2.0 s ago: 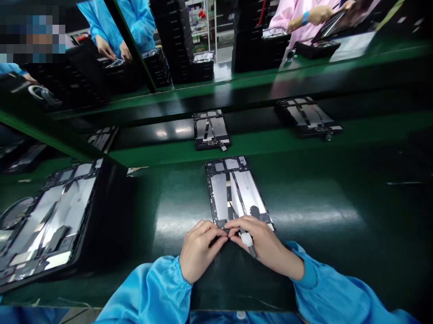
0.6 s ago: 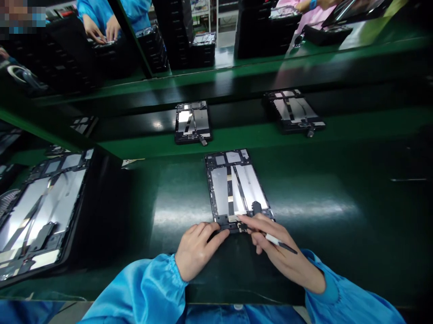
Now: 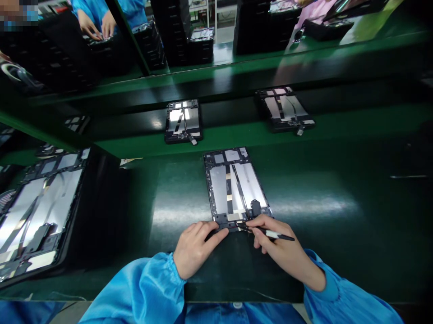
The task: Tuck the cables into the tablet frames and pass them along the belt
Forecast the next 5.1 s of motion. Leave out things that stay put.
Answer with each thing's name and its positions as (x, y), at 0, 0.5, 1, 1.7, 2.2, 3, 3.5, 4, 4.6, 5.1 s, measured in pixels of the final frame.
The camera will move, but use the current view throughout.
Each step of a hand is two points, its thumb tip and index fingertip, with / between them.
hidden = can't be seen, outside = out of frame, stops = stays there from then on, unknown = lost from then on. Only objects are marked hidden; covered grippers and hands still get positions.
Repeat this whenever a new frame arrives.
black tweezers with white tape: (270, 234) (258, 243) (279, 222) (265, 232) (251, 207) (239, 204) (240, 204) (258, 212) (258, 211) (278, 198)
left hand: (215, 237)/(226, 230) (214, 238)/(223, 232) (231, 272)/(242, 264) (238, 268)/(245, 255) (223, 248)/(229, 241) (217, 241)/(221, 235) (214, 241)/(226, 232) (215, 237)/(226, 231) (215, 237)/(228, 229) (220, 237)/(226, 227)
right hand: (252, 228)/(247, 229) (243, 241)/(234, 239) (261, 222)/(256, 226) (250, 234)/(253, 236) (237, 211)/(243, 216) (225, 209)/(228, 210) (228, 208)/(233, 210) (244, 212)/(248, 220) (243, 211)/(247, 219) (265, 194)/(265, 203)

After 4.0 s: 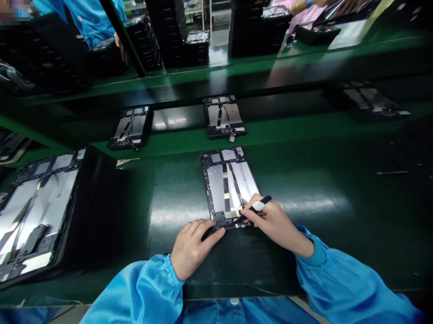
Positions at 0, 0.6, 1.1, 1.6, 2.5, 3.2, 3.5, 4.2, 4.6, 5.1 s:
black tweezers with white tape: (254, 209) (254, 208) (272, 195) (276, 192) (281, 189) (283, 195) (289, 204) (246, 224) (243, 226) (242, 228)
open tablet frame with cables: (231, 186) (231, 186) (232, 187) (254, 137) (222, 116) stops
open tablet frame with cables: (224, 116) (224, 116) (224, 116) (224, 116) (193, 139) (245, 195) (239, 193) (238, 185) stops
left hand: (213, 235)/(223, 229) (213, 235)/(226, 226) (218, 235)/(224, 225) (249, 162)/(252, 155) (172, 136)/(171, 140) (215, 232)/(216, 210) (222, 225)/(222, 222) (224, 226)/(227, 223) (223, 228)/(222, 229) (213, 237)/(224, 228)
right hand: (241, 209)/(244, 217) (240, 208)/(244, 216) (261, 191)/(261, 200) unknown

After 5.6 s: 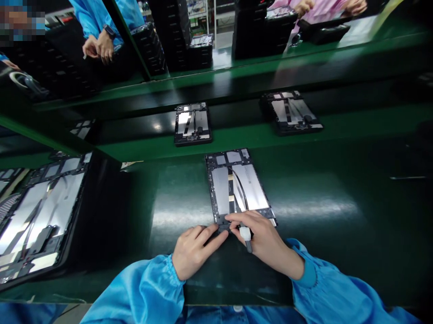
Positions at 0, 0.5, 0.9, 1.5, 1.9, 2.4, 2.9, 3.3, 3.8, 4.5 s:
black tweezers with white tape: (246, 233) (265, 238) (271, 233) (259, 245) (272, 237) (276, 234) (241, 203) (241, 203) (241, 202) (259, 210)
left hand: (213, 238)/(226, 231) (215, 238)/(227, 229) (214, 236)/(227, 229) (214, 237)/(225, 231) (233, 266)/(245, 260) (234, 264)/(246, 259) (217, 241)/(223, 235) (216, 240)/(223, 234) (215, 240)/(226, 233) (216, 238)/(226, 232)
right hand: (235, 225)/(224, 220) (248, 233)/(238, 226) (254, 228)/(247, 230) (244, 242)/(235, 239) (255, 238)/(257, 241) (256, 233)/(261, 240) (226, 210)/(233, 212) (227, 210)/(233, 211) (226, 209)/(232, 211) (245, 211)/(249, 217)

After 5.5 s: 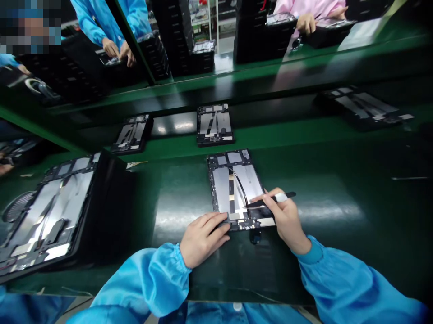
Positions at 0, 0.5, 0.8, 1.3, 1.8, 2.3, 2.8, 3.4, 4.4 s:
black tweezers with white tape: (273, 200) (314, 202) (287, 196) (292, 189) (277, 200) (294, 220) (248, 232) stops
open tablet frame with cables: (237, 189) (265, 133) (243, 110) stops
open tablet frame with cables: (215, 124) (215, 124) (203, 116) (199, 125) (235, 188) (242, 192) stops
left hand: (226, 235)/(231, 227) (253, 167)/(256, 161) (212, 126)/(207, 123) (182, 126)/(178, 127) (204, 188)/(203, 186) (222, 237)/(219, 217) (227, 234)/(230, 232) (226, 231)/(229, 227) (218, 240)/(228, 232)
right hand: (264, 197)/(266, 205) (295, 192)/(288, 191) (276, 189)/(267, 189) (281, 181)/(270, 176) (266, 194)/(262, 182) (277, 229)/(276, 205) (236, 227)/(226, 222) stops

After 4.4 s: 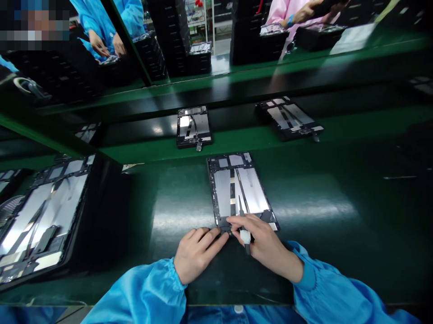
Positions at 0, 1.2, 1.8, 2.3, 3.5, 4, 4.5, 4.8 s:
black tweezers with white tape: (245, 233) (273, 236) (276, 241) (267, 243) (242, 206) (243, 206) (247, 205) (260, 213)
left hand: (217, 242)/(227, 233) (216, 242)/(228, 234) (224, 256)/(235, 248) (234, 271)/(247, 268) (217, 242)/(223, 236) (217, 241)/(224, 236) (215, 240)/(229, 235) (216, 239)/(228, 234)
right hand: (237, 229)/(224, 221) (254, 232)/(247, 231) (252, 240)/(249, 241) (253, 246)/(256, 254) (228, 213)/(234, 215) (228, 213)/(234, 216) (234, 210)/(239, 215) (246, 214)/(250, 222)

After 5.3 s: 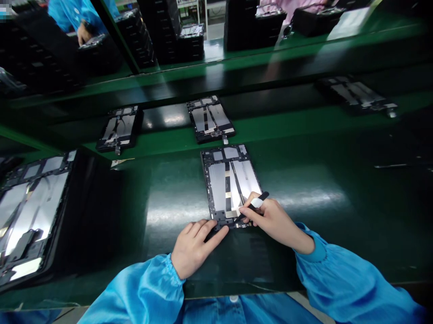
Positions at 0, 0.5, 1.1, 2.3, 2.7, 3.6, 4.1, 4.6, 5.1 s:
black tweezers with white tape: (254, 205) (255, 204) (312, 192) (272, 185) (282, 211) (241, 229) stops
open tablet frame with cables: (231, 184) (232, 184) (254, 164) (219, 114) stops
open tablet frame with cables: (210, 119) (210, 119) (210, 119) (207, 182) (236, 191) (237, 188) (236, 188) stops
left hand: (212, 235)/(226, 227) (217, 235)/(230, 224) (244, 197)/(251, 189) (177, 181)/(172, 177) (208, 221)/(207, 203) (222, 230)/(222, 233) (209, 238)/(220, 229) (210, 238)/(221, 230) (212, 236)/(222, 232)
right hand: (238, 208)/(243, 214) (240, 207)/(245, 215) (304, 186)/(298, 189) (264, 178)/(253, 173) (264, 219)/(265, 190) (231, 227)/(221, 221) stops

